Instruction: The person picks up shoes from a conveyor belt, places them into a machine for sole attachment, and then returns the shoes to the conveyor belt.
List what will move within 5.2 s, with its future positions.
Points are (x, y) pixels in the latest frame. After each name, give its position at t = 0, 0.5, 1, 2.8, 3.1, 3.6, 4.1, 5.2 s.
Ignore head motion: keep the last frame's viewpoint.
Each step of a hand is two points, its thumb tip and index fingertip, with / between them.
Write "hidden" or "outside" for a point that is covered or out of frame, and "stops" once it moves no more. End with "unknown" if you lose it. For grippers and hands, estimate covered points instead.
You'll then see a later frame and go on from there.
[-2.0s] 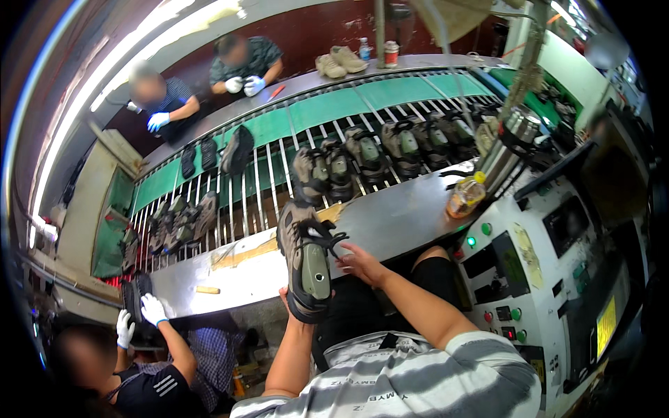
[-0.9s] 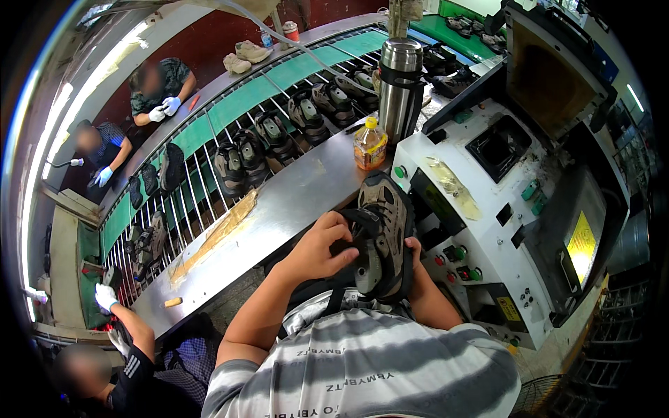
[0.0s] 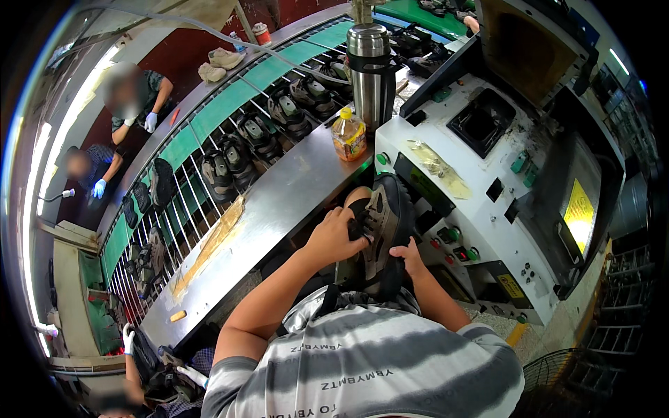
brown and black shoe on green last: (383, 232) (450, 178) (495, 115) hidden hidden hidden hidden hidden
brown and black shoe on green last: hidden hidden hidden (560, 205) (587, 196) (548, 235) (234, 223) (198, 190)
left hand: (362, 237)/(350, 220) (306, 203)/(306, 203) (287, 225)/(286, 222) (257, 228)/(258, 229) (256, 230)/(258, 231) (294, 237)/(297, 236) (225, 257)/(215, 251) (212, 201)/(195, 203)
right hand: (394, 252)/(386, 228) (478, 184)/(459, 166) (502, 99)/(519, 103) (560, 192)/(581, 202) (566, 206)/(589, 218) (519, 259)/(539, 250) (268, 246)/(257, 240) (247, 216)/(249, 213)

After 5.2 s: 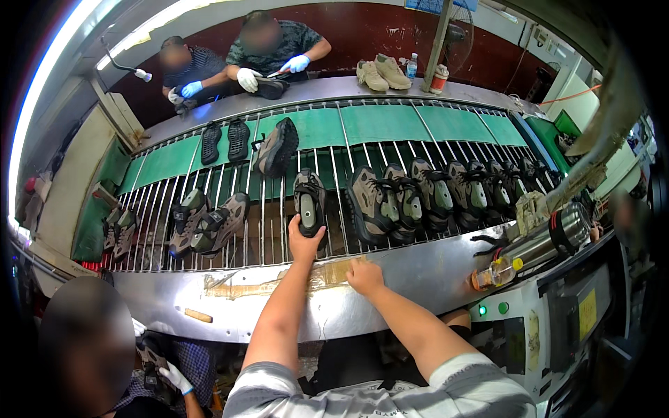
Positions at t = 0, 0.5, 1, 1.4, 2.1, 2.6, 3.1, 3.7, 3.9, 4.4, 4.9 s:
brown and black shoe on green last: (308, 201) (326, 208) stops
brown and black shoe on green last: (277, 147) (277, 147) (277, 146) (233, 256) (510, 396) outside (575, 406) (574, 398) (574, 398) (574, 398) hidden
left hand: (322, 228)/(299, 215) (279, 173)/(281, 155) (276, 162)/(267, 140) (209, 290)/(219, 274) (479, 398)/(486, 389) (499, 404)/(496, 413) (464, 368)/(463, 371) (465, 391)/(464, 388) (481, 408)/(478, 405) (433, 319)/(430, 323) (333, 311)/(331, 315)
right hand: (350, 271)/(355, 269) (347, 274)/(351, 273) (344, 274)/(349, 272) (344, 268)/(349, 263) (510, 410)/(524, 359) outside (579, 406)/(586, 405) outside outside (518, 374)/(524, 373) (578, 296)/(590, 311)

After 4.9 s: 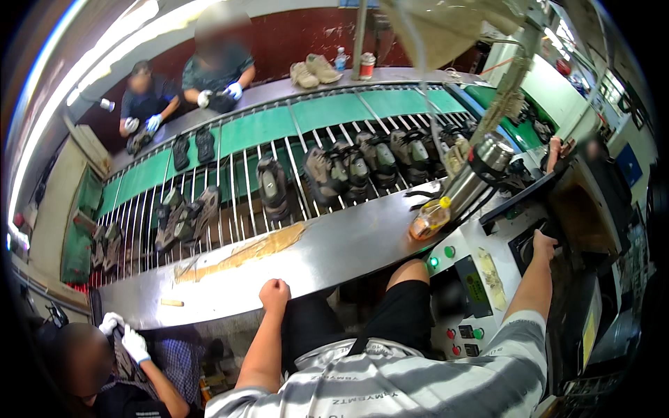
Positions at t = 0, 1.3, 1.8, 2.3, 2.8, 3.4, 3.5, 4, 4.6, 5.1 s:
brown and black shoe on green last: (544, 238) (232, 258) (241, 217) (245, 197) (247, 201) (245, 197) (244, 189) stops
brown and black shoe on green last: hidden (211, 92) (211, 92) (211, 92) (211, 92) (211, 92) (211, 92) (270, 126) (266, 130) (313, 215)
left hand: (280, 281)/(279, 286) (244, 284)/(223, 274) (246, 232)/(225, 227) (255, 218)/(230, 213) (256, 228)/(234, 220) (258, 217)/(235, 208) (261, 200)/(241, 190) (262, 151)/(256, 152) (264, 125)/(264, 131) (281, 169)/(280, 181)
right hand: (537, 231)/(558, 244) (277, 286)/(271, 277) (349, 232)/(351, 232) (347, 233)/(349, 234) (345, 233)/(348, 234) (342, 235)/(346, 235) (342, 235)/(345, 235) (334, 233)/(335, 234) (329, 236)/(332, 237) (313, 235)/(327, 201)

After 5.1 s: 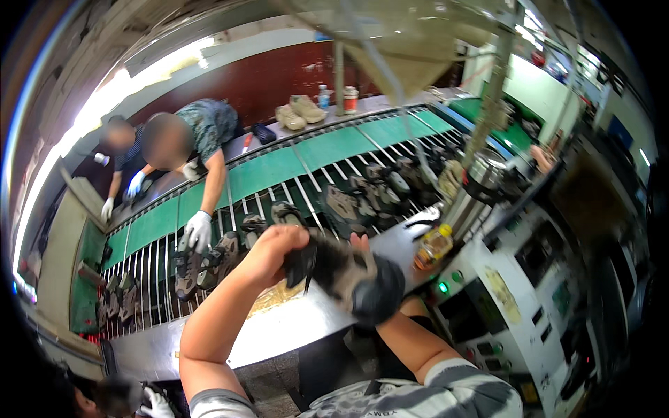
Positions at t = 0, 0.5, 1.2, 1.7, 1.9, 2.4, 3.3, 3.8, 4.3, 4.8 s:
brown and black shoe on green last: hidden (587, 329) (587, 329) (587, 329) (590, 329) (584, 325) (452, 308) (250, 302) (245, 251) (254, 251)
brown and black shoe on green last: (343, 274) (522, 349) (562, 243) (560, 255) (560, 255) (560, 255) hidden hidden hidden hidden
left hand: (303, 230)/(304, 243) (441, 300)/(446, 319) (329, 306)/(329, 313) (368, 295)/(371, 297) (441, 279)/(442, 279) (341, 308)/(347, 308) (383, 359)/(380, 326) (254, 318)/(241, 312) (252, 261)/(239, 258) (220, 259)/(216, 257)
right hand: (336, 283)/(344, 248) (475, 369)/(460, 332) (566, 236)/(576, 238) (548, 264)/(558, 258) (575, 307)/(584, 300) (586, 319)/(602, 318) (458, 339)/(447, 312) (312, 354)/(304, 345) (328, 315)/(327, 311) (255, 311)/(257, 308)

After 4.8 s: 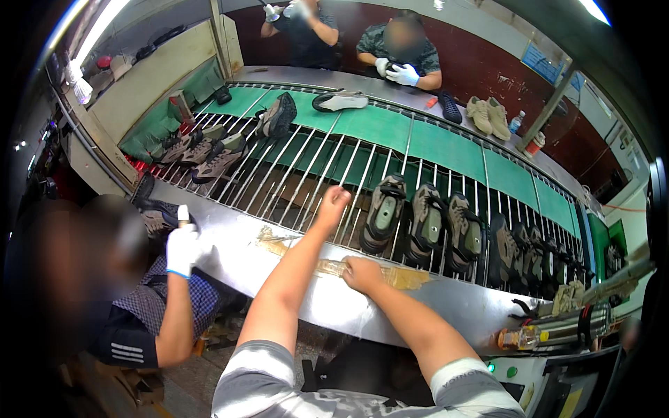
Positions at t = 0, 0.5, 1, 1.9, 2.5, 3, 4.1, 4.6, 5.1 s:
brown and black shoe on green last: (276, 116) (276, 116) (294, 116) (296, 123) (297, 242) (314, 329) hidden hidden hidden
left hand: (348, 195)/(341, 188) (259, 137)/(261, 142) (303, 141)/(305, 147) (302, 146)/(301, 151) (298, 265)/(298, 278) (315, 379)/(301, 381) (444, 315)/(433, 319) (441, 313)/(433, 318) outside
right hand: (346, 271)/(349, 268) (346, 273)/(352, 275) (346, 272)/(351, 273) (341, 271)/(347, 273) (347, 262)/(347, 265) (328, 308)/(337, 293) unknown

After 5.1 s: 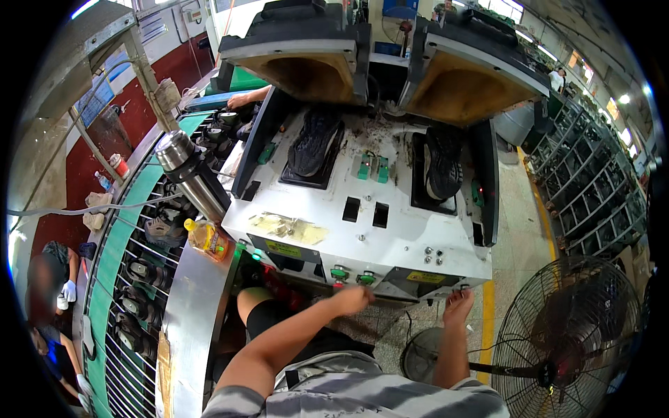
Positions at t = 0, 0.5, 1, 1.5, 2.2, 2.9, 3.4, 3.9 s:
brown and black shoe on green last: (313, 144) (313, 144) (334, 126) (325, 151) (162, 382) (139, 351) stops
left hand: (369, 299)/(369, 296) (233, 310)/(238, 312) (203, 373)/(205, 374) (211, 359)/(211, 358) (177, 392)/(169, 403) (148, 364)/(138, 368) (145, 399)/(125, 388) outside
right hand: (468, 288)/(464, 292) (318, 243)/(324, 225) (317, 129)/(350, 119) (323, 180)/(340, 159) (186, 363)/(183, 358) (195, 351)/(196, 348) stops

